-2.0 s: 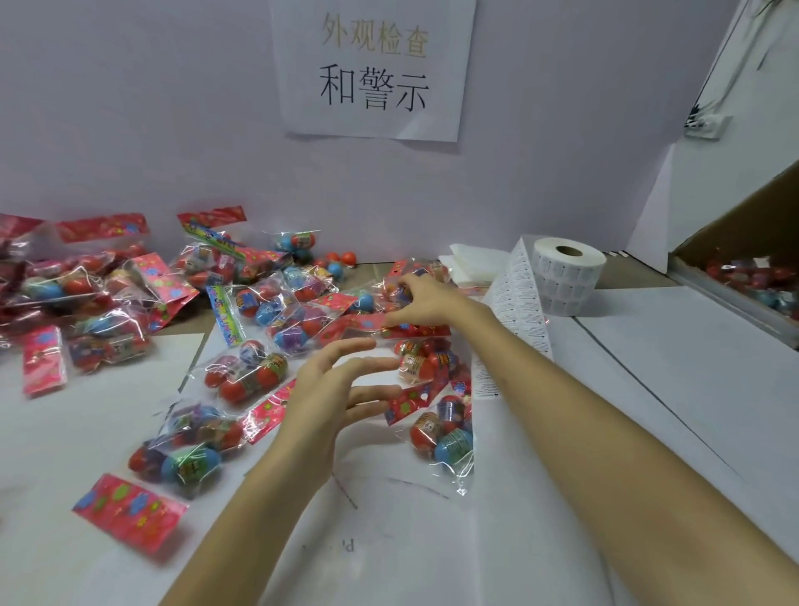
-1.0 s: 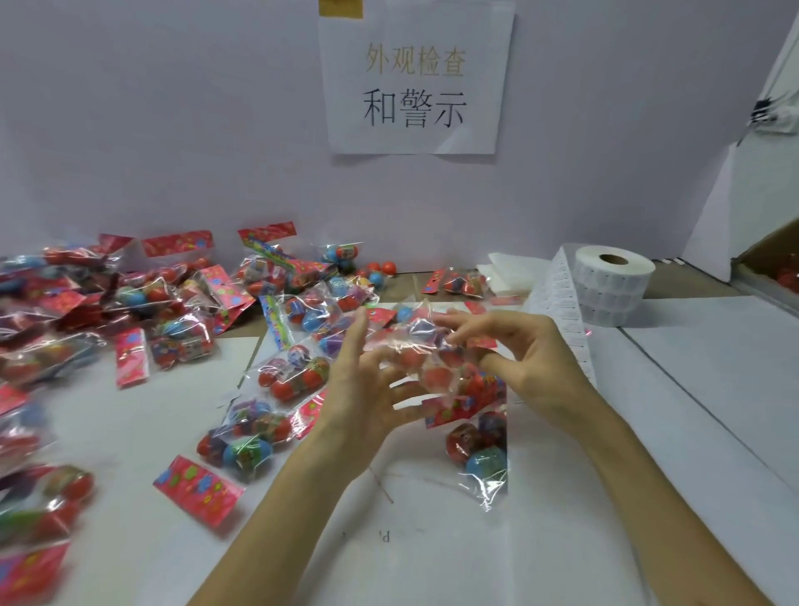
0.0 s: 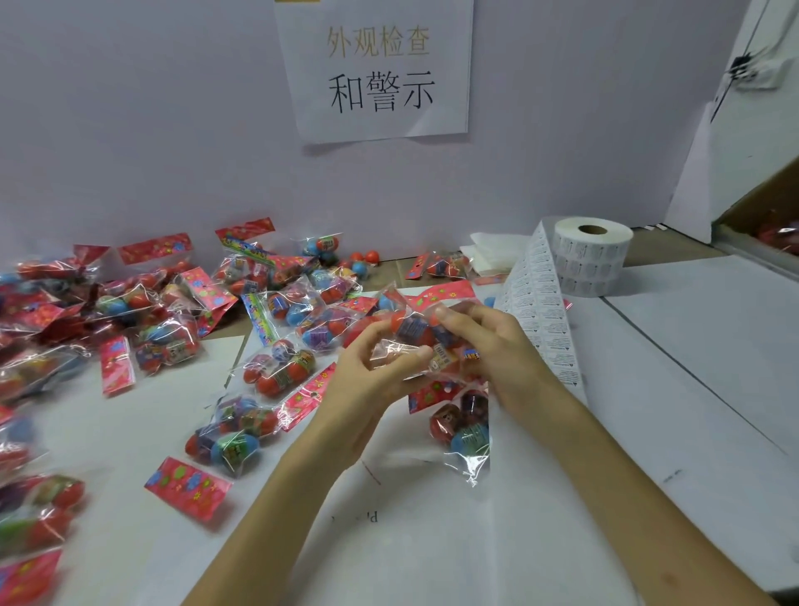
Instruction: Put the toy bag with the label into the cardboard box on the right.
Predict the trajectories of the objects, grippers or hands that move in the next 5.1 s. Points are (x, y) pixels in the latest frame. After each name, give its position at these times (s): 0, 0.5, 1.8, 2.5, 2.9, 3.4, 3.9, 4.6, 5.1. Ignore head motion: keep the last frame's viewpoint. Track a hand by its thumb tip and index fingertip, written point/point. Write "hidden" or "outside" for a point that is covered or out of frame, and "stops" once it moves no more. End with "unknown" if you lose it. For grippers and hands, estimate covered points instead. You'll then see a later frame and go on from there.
clear bag of toy eggs with red header: (427, 335) (425, 342) (412, 354) (410, 362) (414, 364) (405, 366) (411, 374) (383, 345) (372, 342)
white label backing strip: (547, 344) (547, 344) (547, 344) (547, 344) (547, 344) (547, 344) (547, 344) (547, 344) (528, 365)
left hand: (430, 349)/(418, 324) (429, 376)/(413, 333) (385, 318)/(411, 324) (391, 315)/(414, 325) (434, 361)/(421, 334) (430, 370)/(415, 337) (411, 353)/(411, 352) (423, 341)/(399, 314) (394, 332)/(380, 325)
right hand: (434, 307)/(424, 317) (434, 317)/(428, 316) (439, 309)/(426, 309) (429, 328)/(423, 327) (430, 330)/(426, 331) (425, 331)/(422, 335) (423, 341)/(424, 341) (438, 314)/(418, 310) (531, 320)/(558, 301)

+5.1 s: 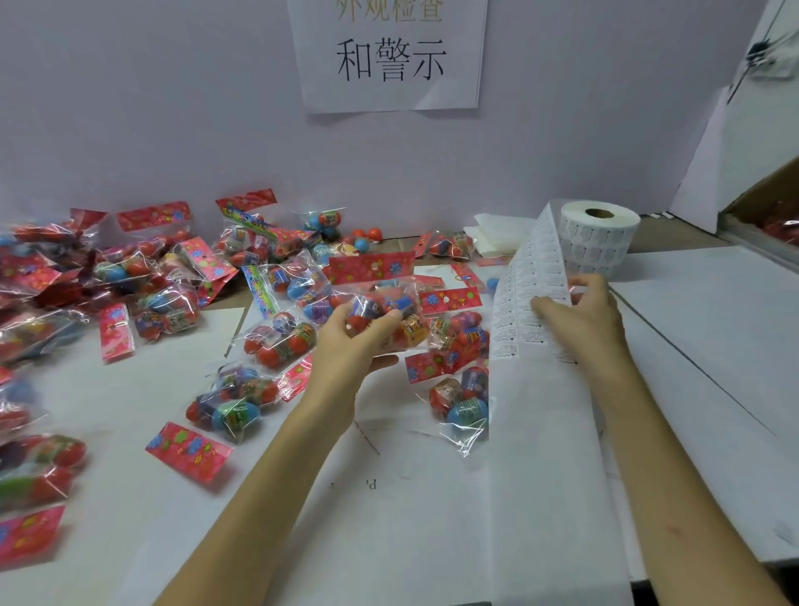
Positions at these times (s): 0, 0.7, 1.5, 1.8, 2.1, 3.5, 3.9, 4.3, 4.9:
white label backing strip: (531, 344) (472, 318) (453, 330) (449, 330) (445, 329) (459, 343) (465, 339) (534, 360) (557, 325)
small white label sticker: hidden hidden hidden (478, 315) (478, 315) (475, 318) (482, 313) (510, 277) (438, 332)
left hand: (398, 307)/(383, 299) (432, 315)/(415, 304) (432, 374)/(445, 296) (428, 362)/(438, 295) (427, 351)/(439, 297) (439, 381)/(444, 349) (438, 386)/(452, 344) (505, 422)/(552, 464) (426, 319)/(424, 305)
right hand: (535, 300)/(562, 283) (509, 281)/(503, 259) (459, 338)/(459, 301) (458, 329)/(462, 296) (450, 333)/(465, 312) (469, 333)/(473, 322) (491, 312)/(485, 311) (512, 268)/(522, 262) (465, 338)/(443, 291)

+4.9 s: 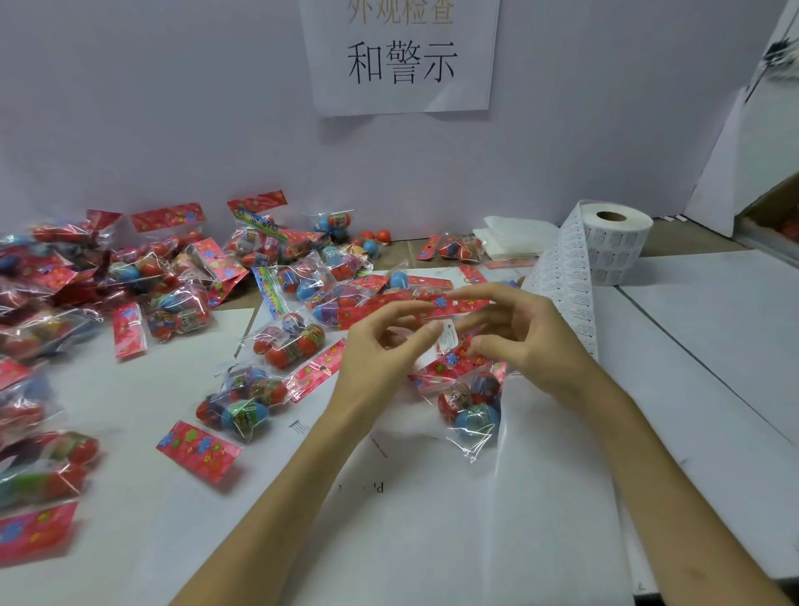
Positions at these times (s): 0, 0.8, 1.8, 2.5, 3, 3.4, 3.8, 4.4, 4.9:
clear bag of toy eggs with red header: (375, 327) (375, 327) (375, 327) (387, 346) (354, 280) (365, 287) (375, 292) (377, 296) (383, 310)
small white label sticker: (447, 335) (447, 332) (446, 314) (457, 291) (456, 289) (440, 301) (456, 310) (452, 306) (444, 323)
left hand: (434, 322)/(433, 307) (416, 308)/(418, 289) (419, 328)/(435, 308) (385, 329)/(354, 314) (369, 307)/(368, 294) (381, 297)/(392, 294) (402, 301)/(414, 294) (406, 311)/(405, 299) (423, 321)/(421, 312)
right hand: (474, 341)/(452, 294) (458, 321)/(454, 325) (454, 311)/(455, 310) (468, 299)/(467, 297) (475, 298)/(467, 296) (458, 304)/(447, 307) (453, 316)/(465, 315) (458, 307)/(457, 304) (442, 318)/(462, 276)

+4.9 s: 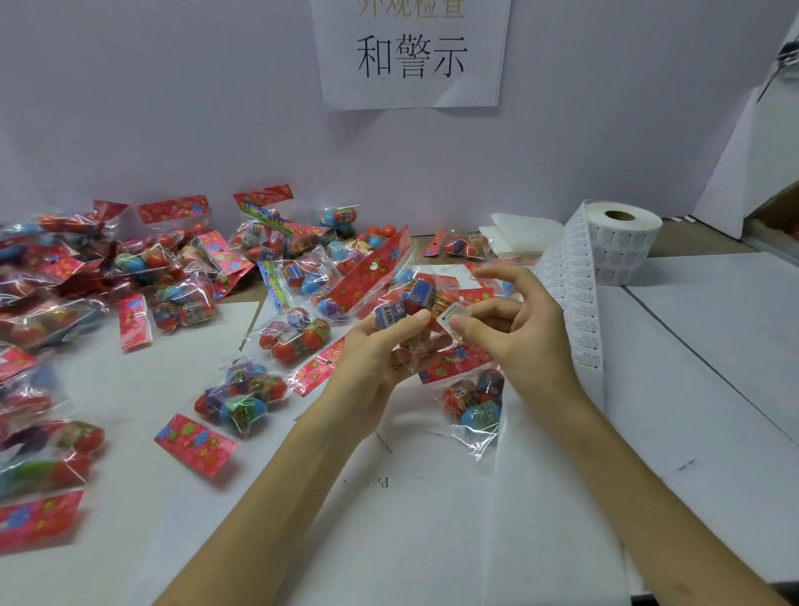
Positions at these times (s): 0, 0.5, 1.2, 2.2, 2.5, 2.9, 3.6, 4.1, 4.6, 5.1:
left hand: (430, 317)/(428, 309) (431, 321)/(430, 312) (432, 319)/(430, 309) (439, 321)/(432, 306) (428, 314)/(431, 313) (449, 338)/(432, 311) (444, 320)/(431, 307) (438, 312)/(428, 302) (435, 315)/(426, 302) (440, 308)/(435, 308)
right hand: (449, 315)/(471, 272) (450, 315)/(467, 279) (453, 313)/(469, 281) (448, 315)/(475, 288) (473, 290)/(471, 295) (445, 314)/(454, 314) (456, 307)/(455, 319) (454, 310)/(452, 316) (433, 340)/(445, 313) (455, 314)/(449, 311)

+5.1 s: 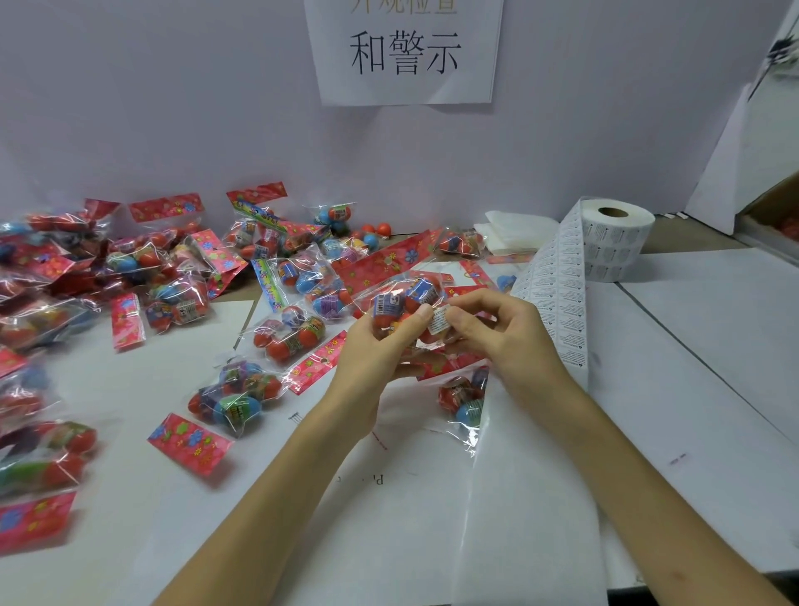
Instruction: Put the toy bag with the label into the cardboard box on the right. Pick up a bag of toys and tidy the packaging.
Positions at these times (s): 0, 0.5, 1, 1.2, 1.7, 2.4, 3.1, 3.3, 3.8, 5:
clear bag of toy eggs with red header: (399, 297) (406, 300) (404, 300) (407, 302) (406, 301) (404, 304) (423, 316) (453, 324) outside hidden
clear bag of toy eggs with red header: (461, 394) (461, 394) (461, 394) (461, 394) (461, 394) (461, 394) (461, 394) (461, 394) hidden (455, 353)
small white label sticker: (438, 321) (441, 323) (442, 329) (445, 329) (436, 329) (438, 325) (468, 363) (477, 375) hidden hidden
left hand: (434, 305)/(429, 306) (442, 332)/(429, 309) (440, 322)/(433, 312) (436, 322)/(431, 312) (430, 318)/(425, 309) (433, 312)/(437, 313) (452, 352)/(433, 306) (483, 375)/(455, 311) (427, 325)/(431, 309) (407, 322)/(412, 318)
right hand: (449, 311)/(443, 308) (449, 308)/(448, 309) (447, 310)/(446, 315) (446, 311)/(446, 317) (438, 321)/(443, 310) (449, 318)/(445, 308) (468, 297)/(467, 255) (464, 309)/(459, 279) (775, 167)/(762, 170) (489, 276)/(482, 270)

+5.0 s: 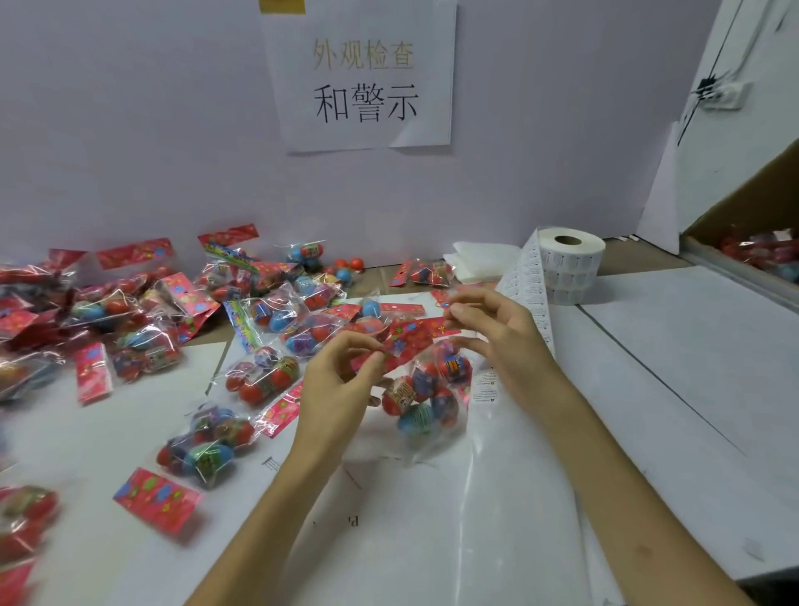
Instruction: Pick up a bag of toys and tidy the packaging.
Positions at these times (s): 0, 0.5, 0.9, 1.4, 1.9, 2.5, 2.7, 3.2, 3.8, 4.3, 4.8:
clear bag of toy eggs with red header: (422, 387) (400, 369) (402, 381) (406, 382) (408, 364) (366, 347) (383, 356) (389, 372) (403, 377) (371, 370) (364, 374)
white label backing strip: (506, 394) (506, 394) (506, 394) (506, 394) (506, 394) (506, 394) (506, 394) (506, 394) (506, 394) (500, 382) (498, 370)
left hand: (377, 358)/(382, 354) (384, 341)/(383, 342) (395, 361)/(395, 371) (398, 366)/(403, 374) (396, 352)/(399, 354) (396, 360)/(384, 342) (398, 361)/(397, 346) (408, 384)/(391, 354) (410, 363)/(408, 368) (401, 374)/(364, 356) (386, 368)/(322, 311)
right hand: (452, 309)/(446, 303) (409, 342)/(410, 349) (407, 350)/(405, 355) (410, 357)/(418, 364) (420, 338)/(413, 338) (430, 314)/(422, 315) (418, 324)/(417, 324) (398, 348)/(395, 351) (408, 351)/(415, 362) (472, 298)/(467, 299) (515, 321)/(530, 290)

